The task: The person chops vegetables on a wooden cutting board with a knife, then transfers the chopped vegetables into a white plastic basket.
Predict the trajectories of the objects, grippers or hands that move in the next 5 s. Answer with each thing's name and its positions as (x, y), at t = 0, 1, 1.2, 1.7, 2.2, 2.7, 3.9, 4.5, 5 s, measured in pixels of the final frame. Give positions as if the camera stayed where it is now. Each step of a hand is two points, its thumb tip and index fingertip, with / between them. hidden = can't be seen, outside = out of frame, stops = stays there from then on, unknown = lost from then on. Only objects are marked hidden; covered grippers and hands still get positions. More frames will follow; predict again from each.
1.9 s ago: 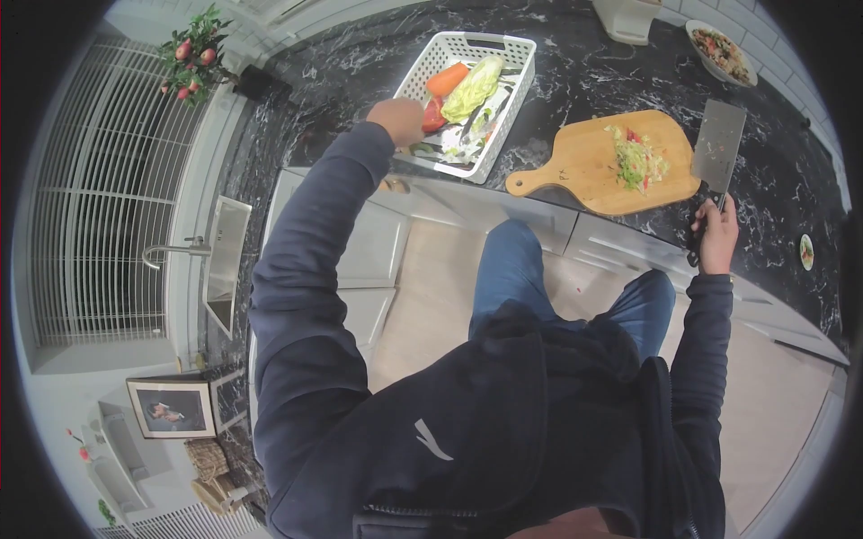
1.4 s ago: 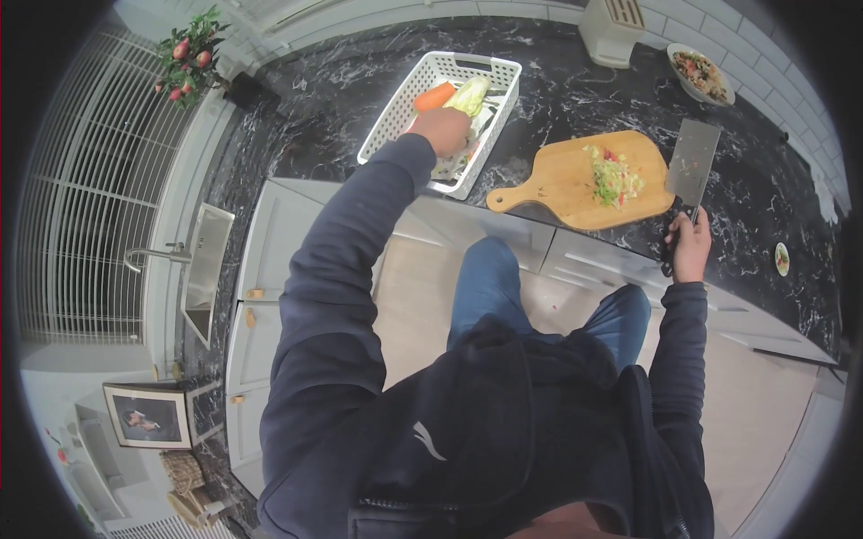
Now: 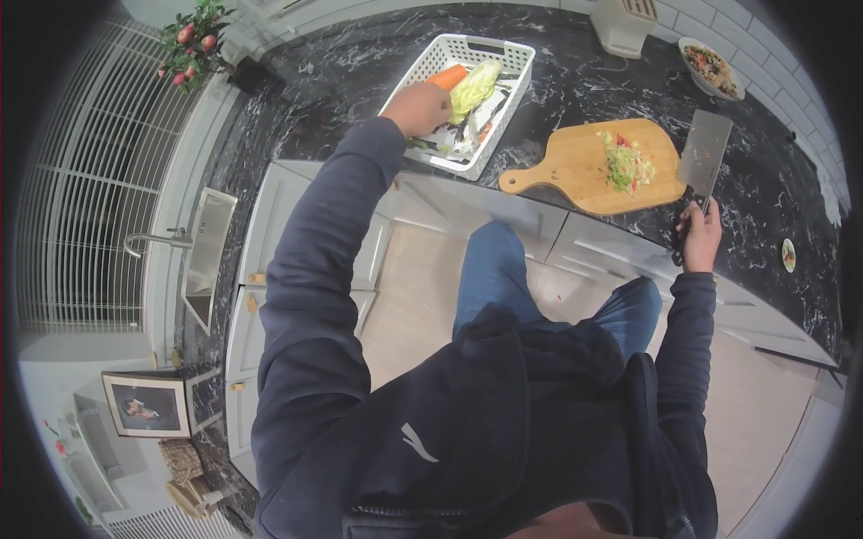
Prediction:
steel cleaver with black handle: (704, 158) (701, 159) (703, 160) (703, 161) (701, 159) (697, 153) (597, 156) (592, 153) (586, 146)
thin dark eggplant strip: hidden hidden hidden hidden hidden (488, 101) (587, 172) stops
left hand: (445, 107)/(434, 114) (432, 108)/(431, 112) (442, 110)/(435, 113) (448, 110)/(443, 120) (461, 128)/(458, 137) (481, 106)/(482, 118) (579, 173)/(581, 176) stops
right hand: (695, 204)/(692, 204) (691, 205)/(689, 199) (693, 205)/(689, 198) (693, 208)/(690, 201) (693, 205)/(689, 205) (687, 203)/(687, 194) (623, 204)/(614, 180) (621, 198)/(611, 171) (614, 191)/(605, 167)

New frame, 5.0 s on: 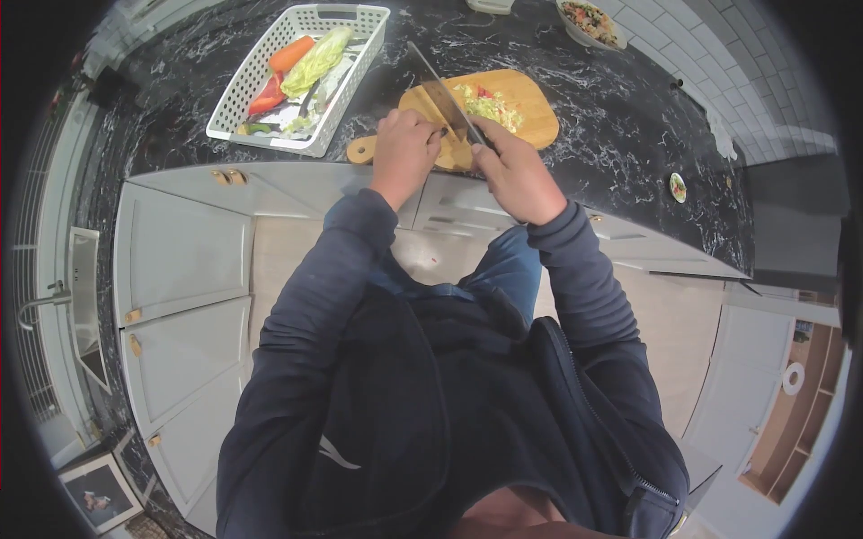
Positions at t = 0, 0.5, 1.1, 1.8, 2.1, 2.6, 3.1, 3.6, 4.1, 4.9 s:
steel cleaver with black handle: (442, 100) (442, 105) (434, 104) (434, 103) (435, 103) (433, 104) (438, 98) (427, 101) (426, 109) (458, 96)
thin dark eggplant strip: (441, 132) (443, 133) hidden hidden hidden hidden (434, 136) (430, 137) (393, 133) (408, 145)
left hand: (434, 132)/(440, 130) (435, 132)/(437, 135) (435, 133)/(434, 137) (431, 133)/(431, 137) (429, 132)/(429, 139) (429, 131)/(430, 139) (422, 127)/(423, 141) (423, 138)/(425, 141) (405, 131)/(409, 139) (415, 140)/(418, 147)
right hand: (477, 142)/(465, 120) (474, 143)/(463, 122) (472, 145)/(457, 123) (468, 144)/(460, 125) (466, 146)/(458, 127) (467, 143)/(457, 124) (473, 137)/(464, 115) (470, 143)/(456, 120) (472, 151)/(457, 130) (493, 144)/(481, 127)

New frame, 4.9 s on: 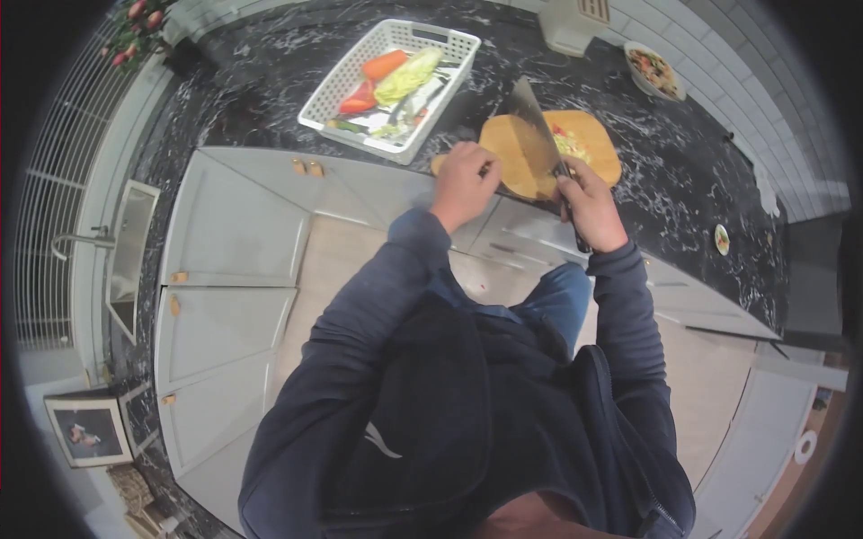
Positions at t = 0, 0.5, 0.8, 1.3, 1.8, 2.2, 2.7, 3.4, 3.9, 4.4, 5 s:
steel cleaver with black handle: (537, 129) (625, 126) (634, 137) (635, 136) (633, 140) (634, 139) (634, 139) (633, 139) (633, 138) (632, 139) (584, 123)
green cucumber piece: (344, 125) (344, 125) (344, 125) (344, 125) (344, 125) (344, 125) hidden hidden (353, 110) (361, 111) (511, 160)
thin dark eggplant strip: (485, 167) (412, 162) (346, 107) hidden hidden hidden hidden hidden hidden hidden hidden
left hand: (493, 163)/(494, 171) (420, 165)/(421, 153) (346, 105)/(344, 113) (359, 105)/(356, 115) (372, 76)/(372, 89) (357, 96)/(351, 103) (343, 120)/(331, 124) (338, 127)/(333, 122) (355, 102)/(350, 110) (358, 104)/(362, 108) (501, 166)/(508, 164)
right hand: (564, 177)/(553, 160) (623, 172)/(624, 179) (634, 181)/(631, 187) (631, 178)/(626, 175) (627, 181)/(623, 172) (626, 180)/(623, 173) (626, 182)/(622, 173) (627, 182)/(624, 172) (626, 182)/(622, 173) (625, 180)/(620, 173) (602, 196)/(594, 168)

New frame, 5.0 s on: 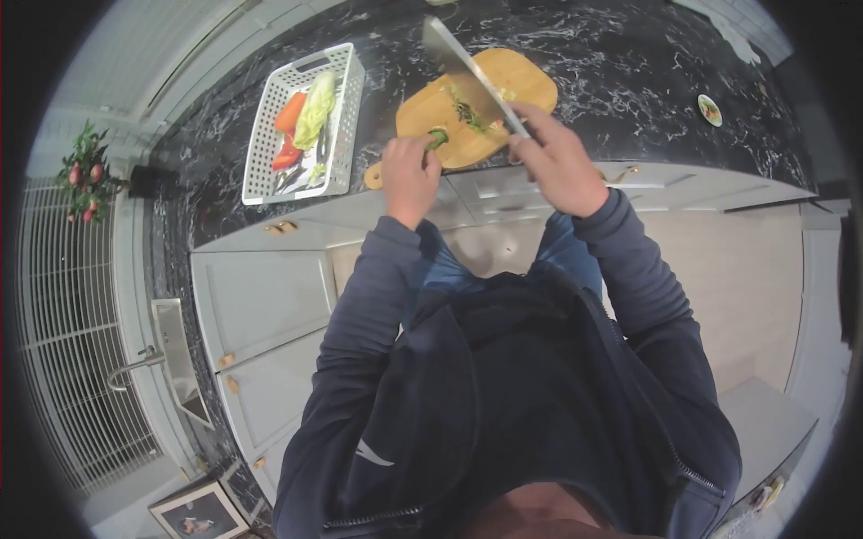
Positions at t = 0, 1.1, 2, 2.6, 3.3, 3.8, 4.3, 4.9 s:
steel cleaver with black handle: (465, 70) (432, 102) (425, 102) (417, 88) (419, 96) (433, 100) (413, 107) (408, 115)
left hand: (428, 150)/(436, 143) (430, 147)/(434, 145) (429, 146)/(434, 145) (429, 147)/(435, 146) (430, 146)/(435, 146) (418, 137)/(415, 133) (432, 141)/(429, 137) (433, 142)/(428, 142)
right hand: (523, 134)/(505, 108) (475, 136)/(465, 136) (464, 136)/(455, 134) (466, 128)/(451, 120) (461, 130)/(452, 129) (477, 131)/(467, 115) (468, 149)/(457, 136) (463, 156)/(457, 149)

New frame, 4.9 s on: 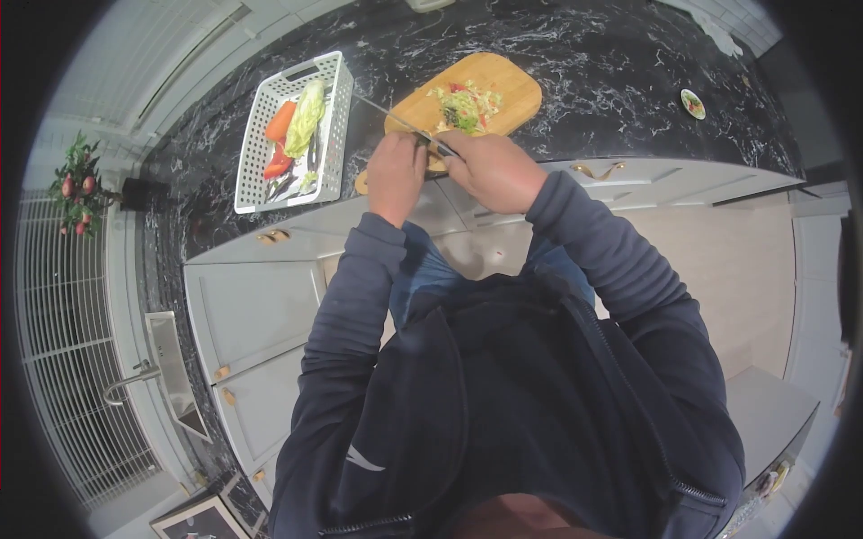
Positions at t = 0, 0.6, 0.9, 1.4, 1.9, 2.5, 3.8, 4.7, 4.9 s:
steel cleaver with black handle: (396, 120) (394, 121) (416, 69) (395, 107) (395, 107) (415, 101) (412, 98) (397, 112) (396, 111)
green cucumber piece: (419, 139) (416, 140) (414, 140) (420, 142) (422, 141) (410, 136) (409, 137) (388, 134) (388, 133)
left hand: (421, 146)/(417, 146) (419, 141)/(414, 140) (415, 146)/(407, 152) (419, 153)/(417, 146) (421, 152)/(420, 142) (410, 142)/(411, 145) (413, 139)/(412, 145) (379, 134)/(387, 133) (381, 134)/(389, 133)
right hand: (452, 158)/(446, 151) (437, 143)/(435, 146) (462, 118)/(452, 123) (449, 145)/(436, 133) (447, 139)/(439, 142) (455, 130)/(448, 119) (457, 118)/(458, 124) (439, 126)/(440, 135) (438, 127)/(440, 136)

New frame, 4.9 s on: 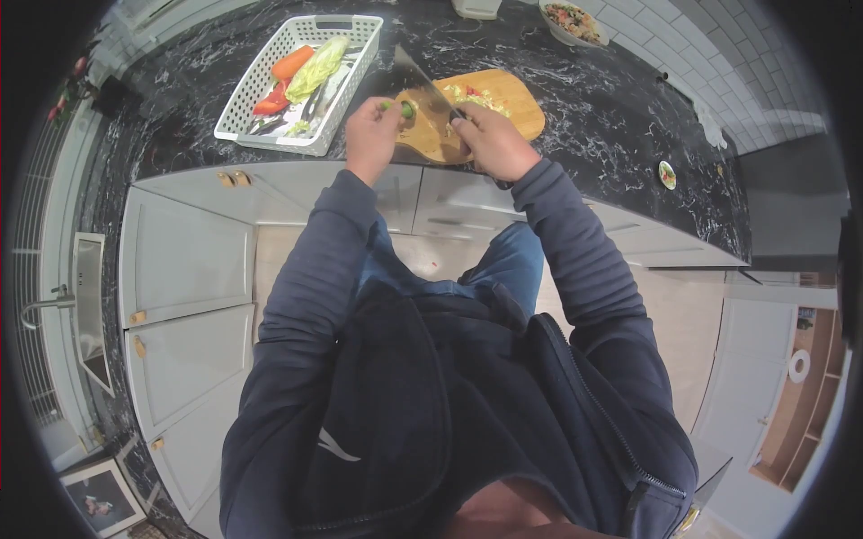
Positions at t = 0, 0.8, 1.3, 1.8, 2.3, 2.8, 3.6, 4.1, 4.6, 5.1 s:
steel cleaver with black handle: (423, 90) (430, 90) (434, 92) (447, 88) (445, 91) (434, 88) (534, 80) (525, 79) (490, 85) (558, 88)
left hand: (396, 107)/(401, 110) (399, 109)/(403, 113) (401, 109)/(405, 114) (402, 111)/(405, 115) (403, 111)/(406, 115) (394, 112)/(398, 115) (399, 115)/(402, 119) (404, 114)/(405, 119) (407, 114)/(409, 118) (412, 116)/(410, 122)
right hand: (456, 120)/(452, 129) (463, 123)/(457, 129) (468, 123)/(458, 118) (481, 123)/(472, 120) (484, 124)/(472, 115) (473, 129)/(462, 134) (556, 125)/(544, 123) (552, 119)/(539, 113) (543, 120)/(530, 109) (570, 127)/(565, 137)

